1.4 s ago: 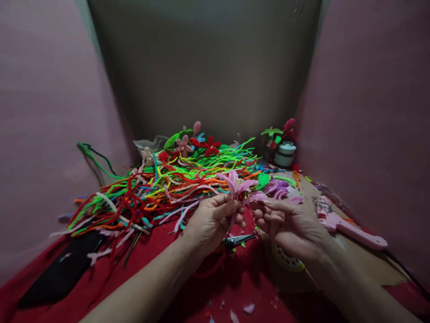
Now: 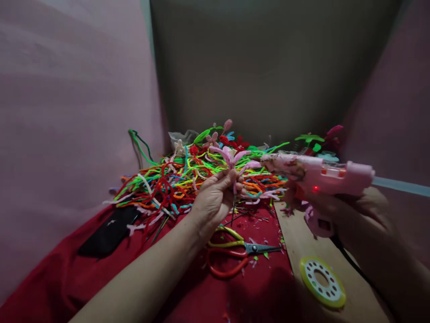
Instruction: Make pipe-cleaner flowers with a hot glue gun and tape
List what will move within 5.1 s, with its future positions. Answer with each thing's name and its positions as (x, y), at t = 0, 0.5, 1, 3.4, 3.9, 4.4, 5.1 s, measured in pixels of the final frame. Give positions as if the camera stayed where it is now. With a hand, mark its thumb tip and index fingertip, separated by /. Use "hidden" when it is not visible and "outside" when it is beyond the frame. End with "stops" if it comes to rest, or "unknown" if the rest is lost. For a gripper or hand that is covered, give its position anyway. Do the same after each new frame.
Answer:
pink pipe-cleaner flower: (231, 161) (235, 163) (235, 164) (232, 161) (237, 161) (245, 169) (266, 186)
pink pipe-cleaner petal: (251, 165) (254, 169) (253, 170) (250, 169) (256, 171) (267, 179) (303, 200)
pink hot glue gun: (322, 178) (313, 185) (304, 191) (295, 220) (340, 234) (383, 246) (400, 259)
left hand: (237, 173)/(235, 176) (240, 176)/(237, 178) (240, 177)/(235, 177) (241, 175)/(234, 177) (245, 178)/(240, 179) (253, 184)/(248, 188) (274, 204)/(275, 208)

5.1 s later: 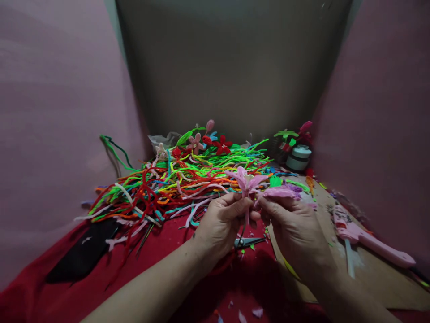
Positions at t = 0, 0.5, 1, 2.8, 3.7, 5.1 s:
pink pipe-cleaner flower: (245, 183) (252, 188) (254, 191) (264, 206) (246, 182) (244, 179)
pink pipe-cleaner petal: (277, 193) (276, 194) (275, 196) (288, 210) hidden hidden
left hand: (253, 199)/(255, 203) (257, 206)/(254, 208) (259, 215)/(255, 215) (268, 239)/(260, 235) (257, 205)/(249, 215) (251, 198)/(247, 204)
right hand: (259, 199)/(261, 203) (259, 202)/(261, 214) (258, 207)/(260, 207) (265, 219)/(270, 237) (285, 217)/(273, 202) (295, 198)/(281, 198)

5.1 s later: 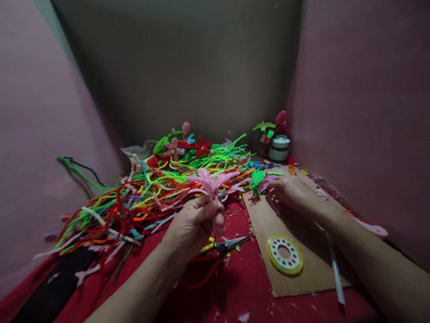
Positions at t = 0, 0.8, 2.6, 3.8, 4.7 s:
pink pipe-cleaner flower: (213, 184) (220, 191) (183, 172) (193, 175) (195, 175)
pink pipe-cleaner petal: (272, 193) (250, 192) (205, 173) (213, 175) (214, 178)
pink hot glue gun: (353, 221) (353, 221) (267, 181) (264, 191) (266, 194)
left hand: (220, 204)/(219, 209) (232, 211)/(235, 207) (195, 185)/(195, 191) (202, 189)/(201, 194) (204, 190)/(203, 198)
right hand: (277, 190)/(265, 192) (264, 200)/(253, 186) (263, 196)/(257, 203) (257, 205)/(256, 208) unknown

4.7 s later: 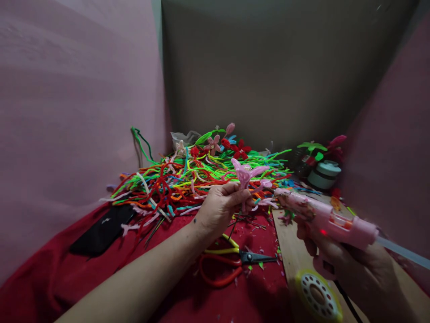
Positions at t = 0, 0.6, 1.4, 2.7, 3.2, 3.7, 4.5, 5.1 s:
pink pipe-cleaner flower: (245, 175) (245, 175) (246, 174) (246, 174) (243, 173) (244, 174) (257, 184) (258, 186)
pink pipe-cleaner petal: (265, 184) (265, 184) (265, 183) (267, 184) (265, 181) (269, 182) (286, 199) (307, 194)
pink hot glue gun: (328, 220) (329, 222) (331, 223) hidden hidden (383, 259) (395, 270) (395, 270)
left hand: (251, 192)/(248, 199) (251, 192)/(250, 200) (252, 192)/(251, 201) (252, 192)/(252, 201) (249, 190)/(248, 197) (251, 192)/(248, 195) (266, 208)/(260, 212) (267, 204)/(265, 212)

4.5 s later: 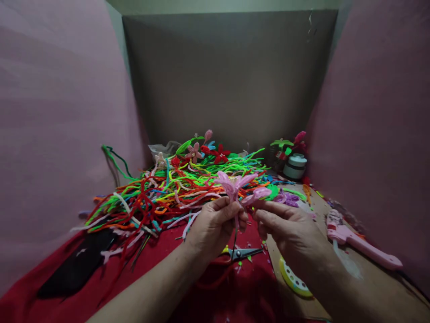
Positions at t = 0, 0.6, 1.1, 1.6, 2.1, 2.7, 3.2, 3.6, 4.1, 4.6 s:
pink pipe-cleaner flower: (233, 186) (235, 187) (243, 192) (244, 195) (250, 207) (253, 193) (248, 202) stops
pink pipe-cleaner petal: (259, 195) (271, 188) (263, 192) (263, 195) (268, 213) hidden hidden hidden hidden hidden
left hand: (242, 206)/(239, 210) (243, 202)/(243, 210) (247, 210)/(248, 224) (247, 216)/(251, 224) (251, 242)/(257, 243) (245, 205)/(243, 202) (247, 212)/(243, 211) (249, 214)/(245, 213) (252, 213)/(242, 229) (248, 213)/(247, 222)
right hand: (255, 212)/(249, 206) (254, 206)/(255, 206) (248, 208)/(249, 216) (246, 207)/(247, 210) (249, 230)/(257, 239) (251, 205)/(252, 200) (248, 217)/(246, 216) (249, 218)/(248, 214) (247, 218)/(252, 214) (248, 217)/(251, 212)

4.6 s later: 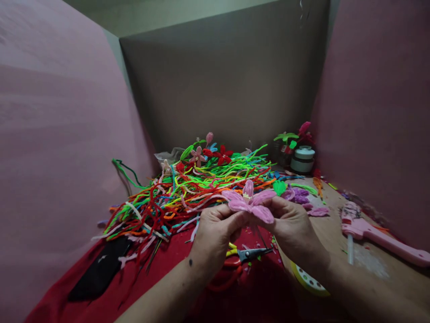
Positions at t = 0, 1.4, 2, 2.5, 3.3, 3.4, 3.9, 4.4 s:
pink pipe-cleaner flower: (249, 204) (246, 197) (247, 205) (227, 186) (231, 188) stops
yellow tape roll: (311, 278) (311, 278) (311, 278) (311, 278) (299, 253) (300, 243) (275, 210) (273, 207)
left hand: (250, 213)/(250, 222) (252, 212)/(257, 215) (259, 224)/(257, 228) (236, 196)/(237, 200) (240, 200)/(241, 205) stops
right hand: (250, 217)/(253, 212) (250, 223)/(251, 222) (253, 230)/(252, 231) (296, 230)/(284, 222) (320, 268)/(293, 220) (307, 248)/(284, 212) (283, 193)/(266, 197) (280, 196)/(268, 203)

